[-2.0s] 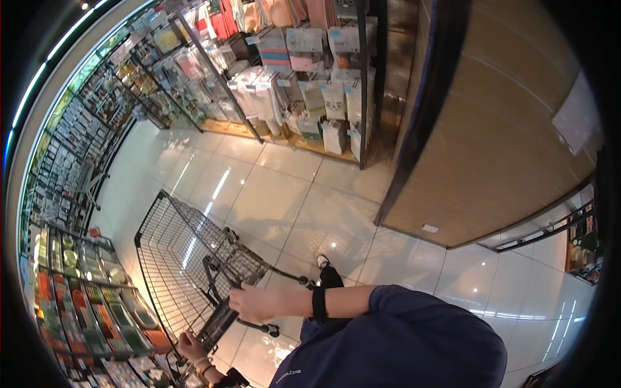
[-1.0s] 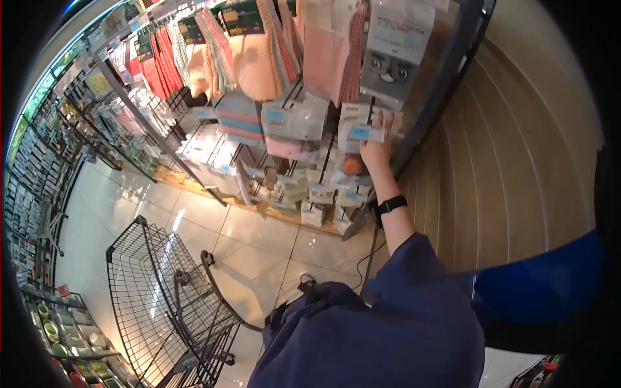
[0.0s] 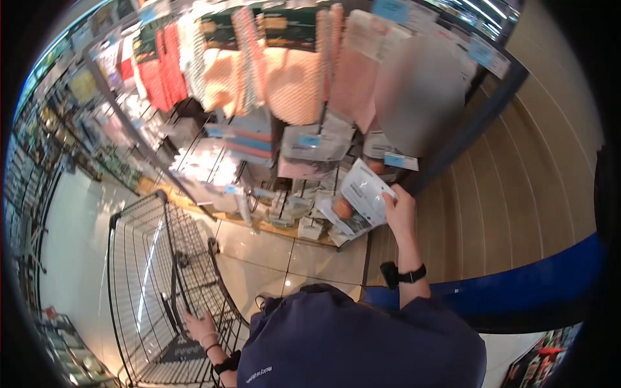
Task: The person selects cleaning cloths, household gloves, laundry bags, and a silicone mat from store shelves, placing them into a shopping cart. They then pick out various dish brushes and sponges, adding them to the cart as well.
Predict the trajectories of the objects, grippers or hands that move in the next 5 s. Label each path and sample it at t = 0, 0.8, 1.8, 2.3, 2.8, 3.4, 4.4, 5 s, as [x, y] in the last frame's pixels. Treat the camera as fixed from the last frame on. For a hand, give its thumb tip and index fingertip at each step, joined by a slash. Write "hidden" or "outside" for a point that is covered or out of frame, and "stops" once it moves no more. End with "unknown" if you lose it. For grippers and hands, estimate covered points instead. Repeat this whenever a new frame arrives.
black wire shopping cart: [167, 291] [125, 324] [132, 258] stops
white packet with orange scrubber: [359, 199] [138, 281] [163, 277] [163, 277] [163, 277] [163, 277] [163, 277] hidden
gray cartoon-face cloth pack: [430, 93] [430, 93] [437, 89] [427, 89] [441, 117] [315, 166] [148, 287] [145, 277]
pink cloth pack: [361, 73] [361, 73] [361, 73] [361, 73] [361, 73] [361, 73] [373, 75] [392, 104]
left hand: [204, 313]/[183, 310] [193, 309]/[189, 310] [177, 310]/[173, 311] [170, 312]/[166, 310] [167, 307]/[161, 307] [200, 276]/[175, 235] [143, 301]/[148, 298] [152, 299]/[147, 298]
right hand: [385, 193]/[388, 190] [144, 275]/[146, 277] [443, 101]/[475, 104] [424, 92]/[432, 88] [454, 125]/[446, 114] [315, 219]/[329, 178] [376, 87]/[387, 86] [436, 109]/[435, 101]

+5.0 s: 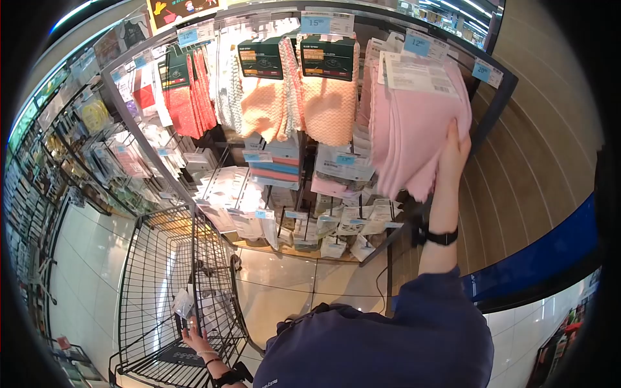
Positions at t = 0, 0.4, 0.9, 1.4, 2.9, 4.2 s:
pink cloth pack: [417, 121] [254, 252] [213, 312] [169, 317] [206, 282] [206, 282]
peach textured cloth pack with dark green label: [264, 89] [264, 89] [264, 89] [264, 89] hidden [150, 215]
left hand: [190, 326]/[183, 327] [254, 307]/[244, 284] [198, 320]/[201, 310] [153, 321]/[165, 318] unknown
right hand: [451, 121]/[448, 115] [282, 261]/[273, 243] [259, 304]/[252, 285] [282, 302]/[281, 290] unknown

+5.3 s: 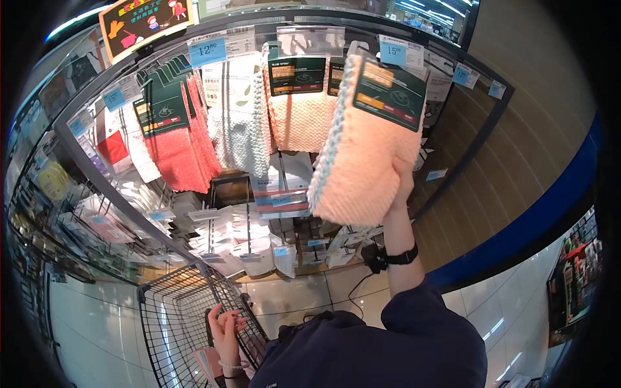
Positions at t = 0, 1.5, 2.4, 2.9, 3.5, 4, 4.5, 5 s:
black wire shopping cart: [194, 325] [194, 325] [194, 325] [194, 325] [194, 325] [194, 325] [201, 336] [197, 333]
peach textured cloth pack with dark green label: [369, 145] [176, 335] [190, 354] stops
pink sponge and steel scourer pack: [361, 191] [361, 191] [347, 190] [340, 231] [246, 319] [162, 347] [212, 328] [212, 328]
left hand: [228, 316]/[220, 306] [179, 333]/[174, 332] [242, 340]/[226, 330] [250, 333]/[232, 313] [230, 332]/[218, 321] [163, 351]/[158, 357] [207, 349]/[200, 353] [210, 349]/[205, 353]
right hand: [393, 156]/[382, 136] [354, 220]/[357, 210] [370, 193]/[376, 185] [364, 234]/[369, 224] [296, 320]/[295, 297] [319, 314]/[320, 304] [362, 232]/[359, 224] [362, 219]/[355, 215]

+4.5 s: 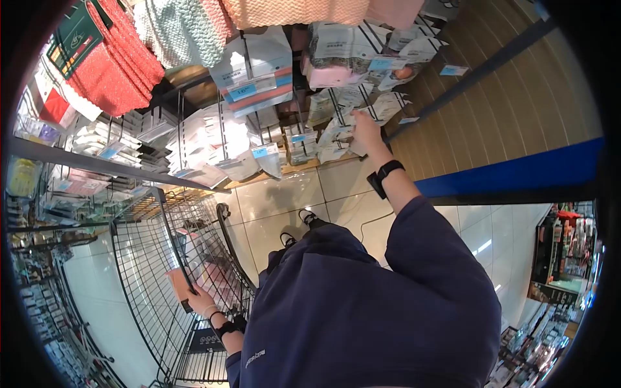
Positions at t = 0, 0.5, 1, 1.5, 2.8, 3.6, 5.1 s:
black wire shopping cart: [180, 276] [179, 269] [183, 278] [187, 287] [192, 294] stops
small white plastic packet: [361, 131] [348, 127] [345, 133] [331, 176] hidden hidden hidden
white cotton cloth packs: hidden hidden hidden [362, 143] [362, 143] [359, 141] [345, 208]
left hand: [195, 283]/[190, 287] [197, 283]/[195, 286] [202, 283]/[196, 288] [205, 276]/[187, 279] [254, 246]/[240, 230] [349, 230]/[334, 221] [344, 215]/[339, 211]
right hand: [357, 127]/[353, 117] [356, 111]/[348, 106] [362, 124]/[364, 124] [352, 174]/[354, 174] [342, 207]/[344, 205] [357, 161]/[354, 146] [355, 183]/[349, 181]

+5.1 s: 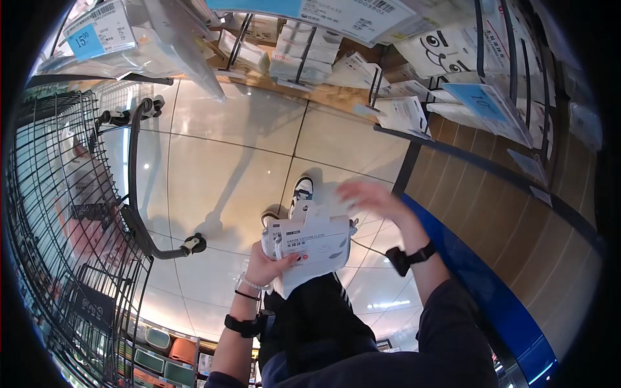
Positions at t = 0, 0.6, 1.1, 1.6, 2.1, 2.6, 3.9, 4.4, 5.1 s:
black wire shopping cart: [78, 228] [78, 228] [78, 228] [78, 228] [78, 228] [78, 228] [78, 228] [62, 251] [44, 267]
white cotton cloth packs: [309, 244] [290, 240] [291, 258] [272, 271] [61, 311] hidden hidden hidden hidden
flat white cloth packet: [402, 114] [399, 114] [382, 154] [248, 250] [29, 254] hidden hidden hidden hidden
green and white cartoon-face cloth pack: [299, 66] [299, 66] [299, 66] [299, 66] [299, 66] [299, 70] [33, 263] stops
left hand: [298, 259]/[294, 241] [281, 256]/[276, 243] [286, 277]/[283, 259] [260, 283]/[260, 262] [82, 364]/[68, 363] [60, 333]/[54, 333] [98, 367]/[79, 356] [102, 375]/[91, 364] [76, 364]/[88, 364]
right hand: [358, 202]/[349, 186] [419, 136]/[426, 131] [387, 171]/[388, 170] [292, 229]/[294, 228] [329, 83]/[333, 64] [323, 72]/[323, 67] unknown

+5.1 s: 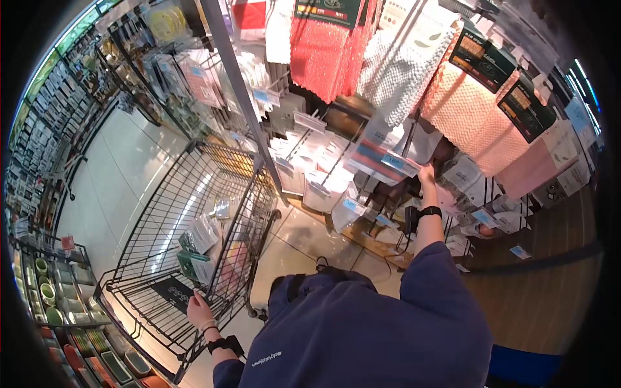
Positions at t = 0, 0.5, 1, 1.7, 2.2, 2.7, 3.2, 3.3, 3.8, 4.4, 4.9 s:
black wire shopping cart: [194, 238] [172, 208] [172, 208] [172, 208] [189, 200] [186, 204] [186, 204] [186, 204] [184, 204] stops
pink and blue striped scouring pad pack: [388, 152] [373, 190] [260, 206] [176, 218] [191, 203] stops
clear packet of white cloths: hidden hidden hidden [289, 176] [289, 176] [289, 176] [289, 176] [289, 176] [289, 176] [288, 182] [278, 188]
left hand: [196, 292]/[201, 302] [192, 270]/[186, 267] [225, 240]/[221, 214] [171, 237]/[172, 237] [187, 236]/[185, 237] stops
right hand: [410, 161]/[422, 158] [409, 198]/[421, 187] [298, 202]/[303, 186] [312, 215]/[325, 200] [342, 186]/[344, 167] [333, 182]/[348, 162] [317, 168]/[331, 151] [305, 166]/[314, 150] [308, 157]/[311, 152] [302, 169]/[305, 160] [297, 171]/[298, 170]

